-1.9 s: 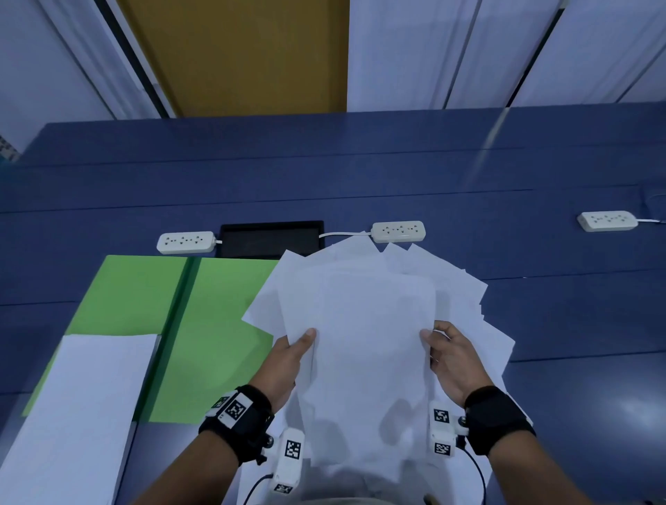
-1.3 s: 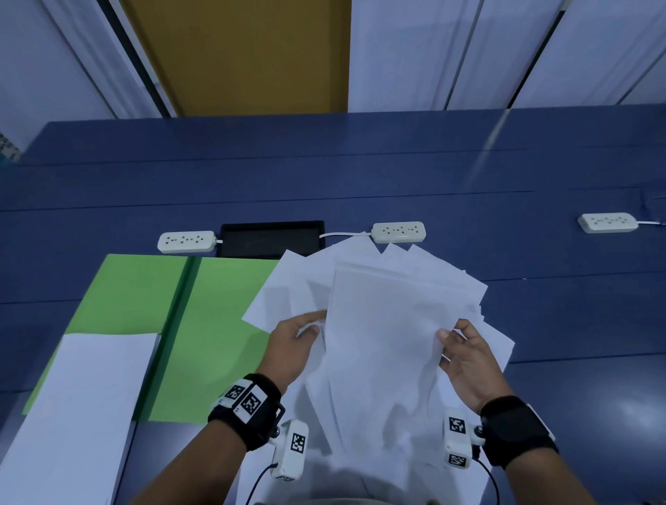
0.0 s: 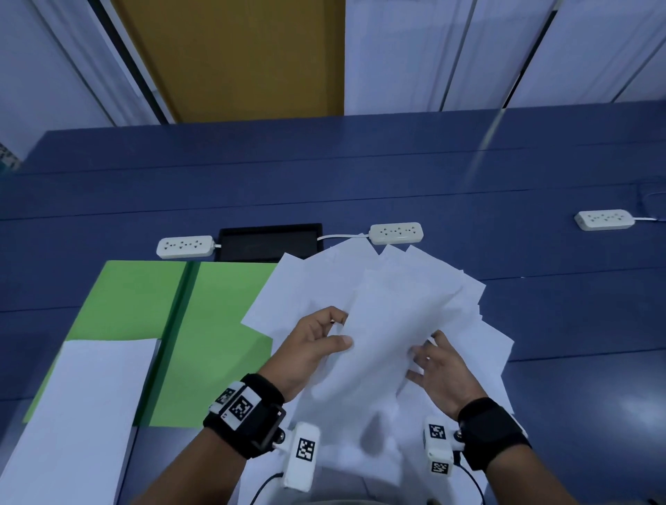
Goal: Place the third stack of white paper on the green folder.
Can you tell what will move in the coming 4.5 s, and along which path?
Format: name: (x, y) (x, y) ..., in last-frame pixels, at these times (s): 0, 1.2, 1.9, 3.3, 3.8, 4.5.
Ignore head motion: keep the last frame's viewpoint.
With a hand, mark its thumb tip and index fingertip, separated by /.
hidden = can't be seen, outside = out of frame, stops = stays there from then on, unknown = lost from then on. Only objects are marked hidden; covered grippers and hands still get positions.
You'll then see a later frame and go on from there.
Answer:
stack of white paper: (380, 338) (405, 314) (402, 318) (182, 365) (91, 416) (106, 418)
left hand: (351, 343)/(349, 329) (367, 300)/(367, 293) (366, 316)/(365, 310) (112, 377)/(106, 362) (18, 432)/(26, 407) (47, 425)/(36, 397)
right hand: (412, 350)/(421, 337) (439, 306)/(437, 293) (426, 327)/(426, 317) (210, 381)/(191, 378) (87, 434)/(101, 416) (103, 445)/(126, 424)

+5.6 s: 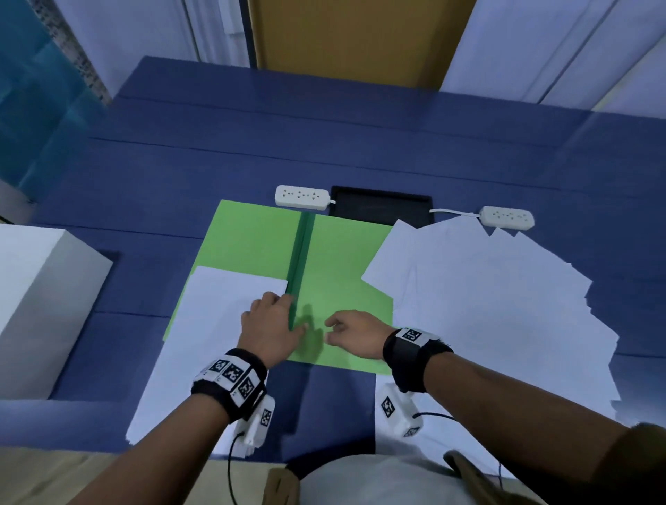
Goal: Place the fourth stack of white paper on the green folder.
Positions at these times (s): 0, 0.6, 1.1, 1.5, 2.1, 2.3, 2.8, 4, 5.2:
stack of white paper: hidden hidden hidden (526, 382) (577, 372) (578, 380) (570, 382) (534, 344) (486, 355)
left hand: (306, 322)/(292, 297) (442, 338)/(421, 317) (460, 335)/(438, 321) (509, 324)/(490, 332) (444, 311)/(424, 284) (444, 305)/(442, 255) (444, 288)/(449, 272) (496, 266)/(488, 268) (440, 342)/(426, 309)
right hand: (323, 335)/(327, 323) (521, 342)/(519, 339) (535, 352)/(530, 346) (557, 341)/(560, 315) (623, 345)/(618, 358) (631, 373)/(652, 396) (610, 369)/(598, 363) (562, 326)/(554, 316) (537, 305)/(552, 285)

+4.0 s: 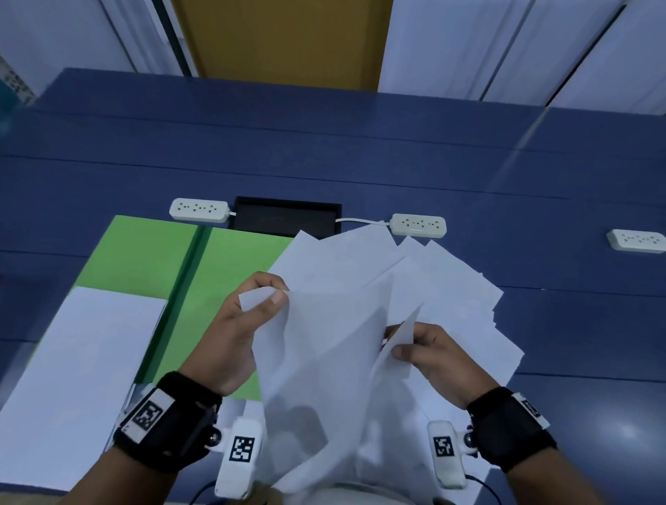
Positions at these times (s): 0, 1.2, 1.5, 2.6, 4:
stack of white paper: (333, 380) (340, 381) (342, 383) (359, 362) (360, 347)
left hand: (287, 295)/(282, 297) (286, 369)/(285, 331) (298, 373)/(302, 349) (296, 357)/(306, 357) (311, 363)/(319, 343)
right hand: (391, 355)/(379, 344) (429, 321)/(452, 298) (433, 320)/(445, 306) (409, 323)/(418, 333) (420, 341)/(410, 329)

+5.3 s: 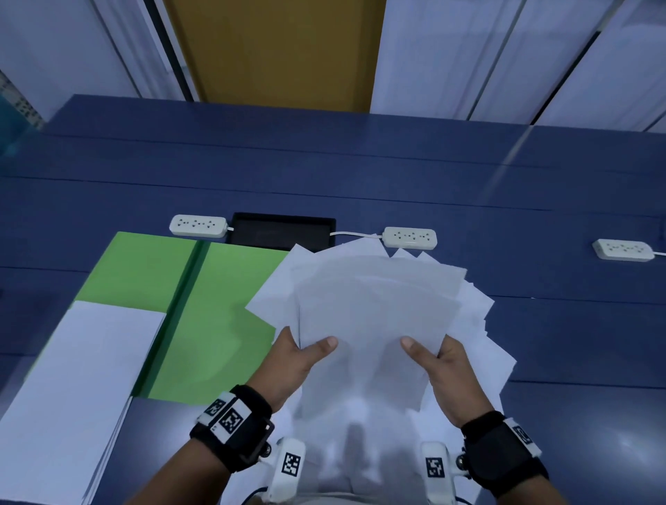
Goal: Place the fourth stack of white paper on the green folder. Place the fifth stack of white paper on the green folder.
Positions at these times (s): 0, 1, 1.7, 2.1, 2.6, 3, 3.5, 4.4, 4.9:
stack of white paper: (369, 333) (399, 312) (345, 315) (216, 327) (83, 374) (72, 393) (80, 392) (89, 376) (89, 376)
left hand: (337, 336)/(321, 324) (356, 329)/(351, 328) (303, 322)/(305, 313) (171, 340)/(175, 320) (40, 377)/(40, 352) (21, 392)/(32, 369) (36, 381)/(26, 353) (284, 376)/(274, 347) (321, 372)/(287, 332)
right hand: (406, 340)/(398, 333) (417, 328)/(415, 325) (365, 341)/(361, 336) (238, 348)/(239, 323) (120, 386)/(104, 367) (94, 418)/(106, 385) (113, 405)/(122, 382) (374, 382)/(373, 373) (390, 394)/(393, 382)

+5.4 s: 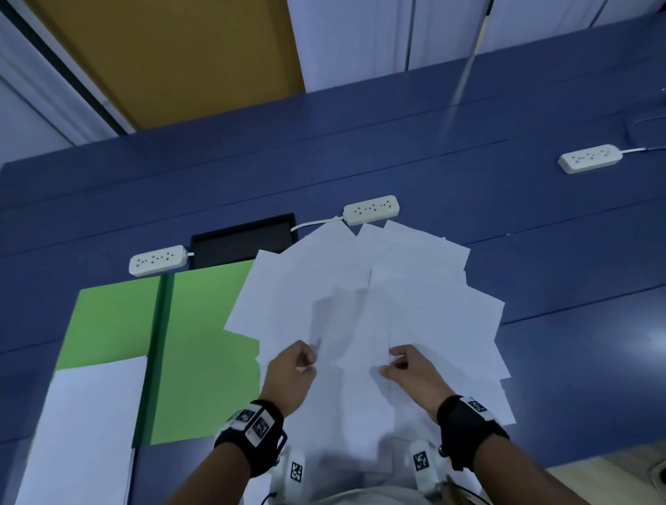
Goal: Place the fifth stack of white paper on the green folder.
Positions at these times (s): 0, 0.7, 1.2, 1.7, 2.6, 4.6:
stack of white paper: (354, 380) (425, 395) (435, 373) (426, 375) (412, 337) (392, 345)
left hand: (312, 371)/(309, 368) (382, 330)/(353, 317) (373, 329)/(376, 330) (371, 393)/(391, 370) (303, 369)/(270, 331) (311, 261)/(321, 293)
right hand: (379, 366)/(389, 353) (469, 365)/(465, 357) (466, 367)/(472, 359) (455, 368)/(450, 344) (428, 367)/(424, 349) (429, 307)/(425, 311)

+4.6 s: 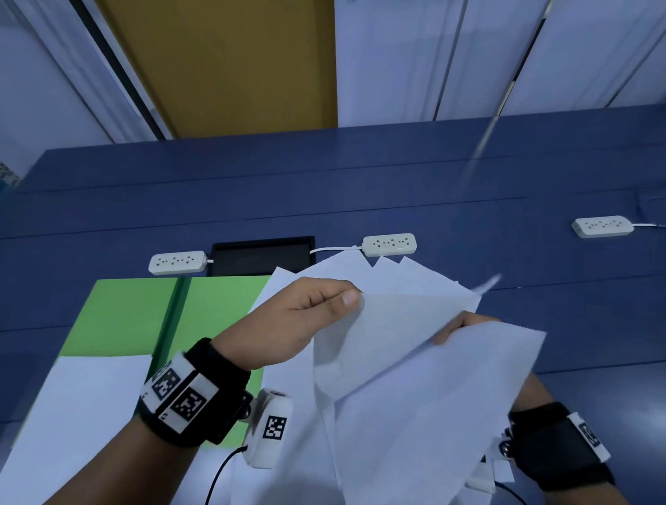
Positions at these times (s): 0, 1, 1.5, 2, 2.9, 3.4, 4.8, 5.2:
stack of white paper: (411, 380) (389, 337) (385, 343) (389, 327) (381, 324) (327, 357) (69, 453) (74, 456)
left hand: (350, 289)/(351, 320) (344, 332)/(351, 319) (347, 321)/(354, 313) (348, 318)/(358, 310) (338, 318)/(343, 316) (284, 347)/(285, 333) (24, 455)/(24, 432) (61, 423)/(42, 405)
right hand: (446, 348)/(443, 351) (442, 336)/(430, 322) (432, 332)/(421, 315) (426, 320)/(417, 309) (407, 325)/(402, 323) (361, 347)/(380, 308) (82, 473)/(107, 456) (129, 445)/(138, 441)

